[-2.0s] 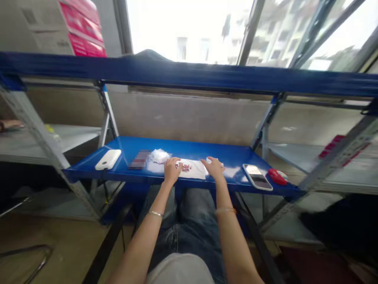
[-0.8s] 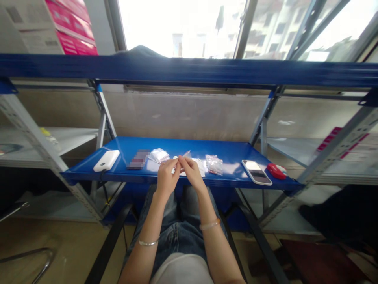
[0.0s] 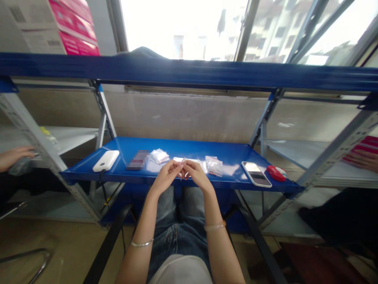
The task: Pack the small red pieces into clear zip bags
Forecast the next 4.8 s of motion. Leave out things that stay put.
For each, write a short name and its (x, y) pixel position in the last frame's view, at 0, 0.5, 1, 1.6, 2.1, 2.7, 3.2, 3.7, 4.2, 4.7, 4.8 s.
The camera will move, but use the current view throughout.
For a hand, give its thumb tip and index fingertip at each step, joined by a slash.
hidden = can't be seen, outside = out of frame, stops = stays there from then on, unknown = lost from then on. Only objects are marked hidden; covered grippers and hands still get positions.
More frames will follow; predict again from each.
clear zip bag: (182, 165) (176, 162) (178, 157) (177, 168) (178, 171) (166, 180) (164, 180) (166, 179) (168, 174) stops
left hand: (183, 166)/(182, 169) (175, 163)/(175, 165) (175, 161)/(176, 159) (178, 173)/(183, 156) (183, 176)/(184, 161) (176, 179)/(169, 172) (175, 180)/(168, 175) (174, 177)/(170, 171) (175, 175)/(169, 169) (174, 175)/(169, 167) (174, 174)/(169, 166)
right hand: (182, 165)/(181, 170) (176, 163)/(178, 169) (179, 161)/(180, 161) (181, 171)/(182, 161) (184, 169)/(181, 164) (191, 173)/(189, 169) (179, 167)/(179, 165) (177, 169)/(176, 169) (177, 169)/(177, 169) (177, 164)/(177, 164) (174, 163)/(174, 164)

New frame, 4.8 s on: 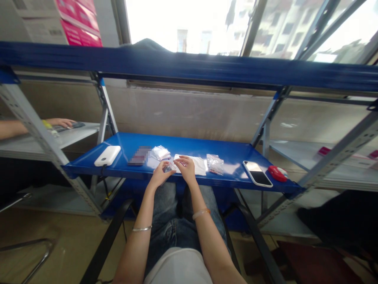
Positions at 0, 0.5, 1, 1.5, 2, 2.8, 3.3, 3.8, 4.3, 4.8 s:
clear zip bag: (167, 169) (163, 166) (160, 166) (162, 164) (162, 165) (164, 162) (160, 164) (162, 163) (165, 164) (165, 166)
left hand: (175, 171)/(170, 163) (169, 163)/(164, 159) (165, 163)/(160, 154) (168, 165)/(163, 155) (167, 165)/(161, 156) (170, 165)/(164, 156) (165, 161)/(159, 153) (166, 162)/(159, 154) (171, 162)/(166, 155) (170, 164)/(165, 155)
right hand: (175, 160)/(174, 161) (171, 170)/(171, 168) (171, 167)/(171, 167) (172, 165)/(172, 166) (170, 168)/(171, 168) (169, 151)/(170, 154) (170, 156)/(171, 157) (173, 156)/(170, 157) (167, 152)/(166, 152) (183, 161)/(184, 162)

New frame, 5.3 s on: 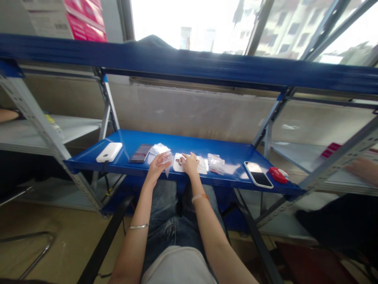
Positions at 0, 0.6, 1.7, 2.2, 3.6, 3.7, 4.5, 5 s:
clear zip bag: (167, 164) (166, 163) (171, 165) (171, 166) (169, 166) (169, 165) (169, 161) (176, 165)
right hand: (182, 157)/(182, 154) (179, 157)/(178, 157) (188, 162)/(190, 163) (187, 165)/(188, 166) (181, 162)/(181, 162) (180, 162)/(181, 162) (175, 159)/(174, 159) (183, 157)/(183, 152)

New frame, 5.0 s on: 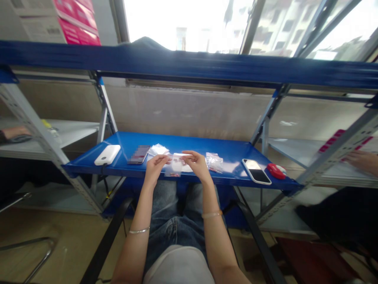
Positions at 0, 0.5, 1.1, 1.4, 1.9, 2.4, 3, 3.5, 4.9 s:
clear zip bag: (175, 165) (179, 166) (178, 165) (179, 166) (181, 165) stops
left hand: (169, 157)/(168, 158) (172, 158)/(171, 158) (172, 157)/(170, 157) (174, 158)/(173, 159) (174, 158)/(174, 158) (175, 158)/(176, 157) (178, 159)/(178, 159) (180, 160)/(181, 160) (178, 159)/(176, 161)
right hand: (182, 157)/(182, 153) (185, 158)/(186, 153) (187, 158)/(186, 151) (187, 158)/(185, 152) (187, 156)/(187, 158) (187, 158)/(187, 158) (186, 159)/(186, 158) (185, 161)/(185, 160) (186, 159)/(182, 158)

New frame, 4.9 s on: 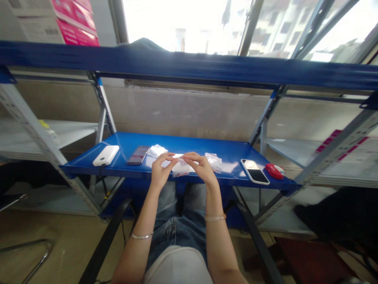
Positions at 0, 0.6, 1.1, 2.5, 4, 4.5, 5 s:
clear zip bag: (182, 166) (198, 164) (215, 163) (212, 157) stops
clear zip bag: hidden hidden hidden (160, 155) (189, 155) (187, 159) (185, 158)
left hand: (177, 159)/(175, 161) (194, 159)/(190, 153) (217, 187)/(218, 175) (163, 162)/(165, 157) (187, 159)/(187, 155) (186, 158)/(186, 161) (183, 158)/(183, 164)
right hand: (185, 160)/(181, 158) (202, 164)/(200, 163) (220, 168)/(224, 161) (194, 163)/(190, 161) (190, 154)/(187, 157) (189, 155)/(188, 161) (185, 157)/(186, 163)

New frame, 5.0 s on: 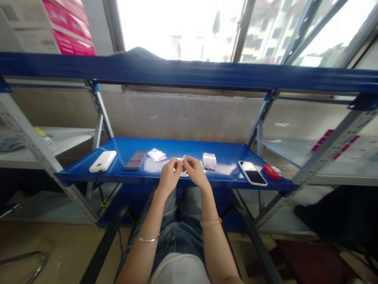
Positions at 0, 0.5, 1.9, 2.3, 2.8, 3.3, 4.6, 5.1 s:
clear zip bag: (182, 162) (178, 161) (177, 158) (179, 156) (177, 169) (176, 174) (170, 169) (171, 169)
left hand: (181, 162)/(180, 168) (177, 162)/(179, 166) (173, 159)/(173, 159) (180, 161)/(181, 160) (178, 176)/(183, 163) (183, 183)/(182, 170) (175, 167)/(173, 165) (177, 172)/(172, 162)
right hand: (183, 161)/(184, 167) (179, 161)/(181, 166) (179, 161)/(179, 164) (180, 162)/(178, 159) (179, 177)/(178, 166) (181, 178)/(176, 174) (181, 169)/(181, 169) (182, 170)/(181, 169)

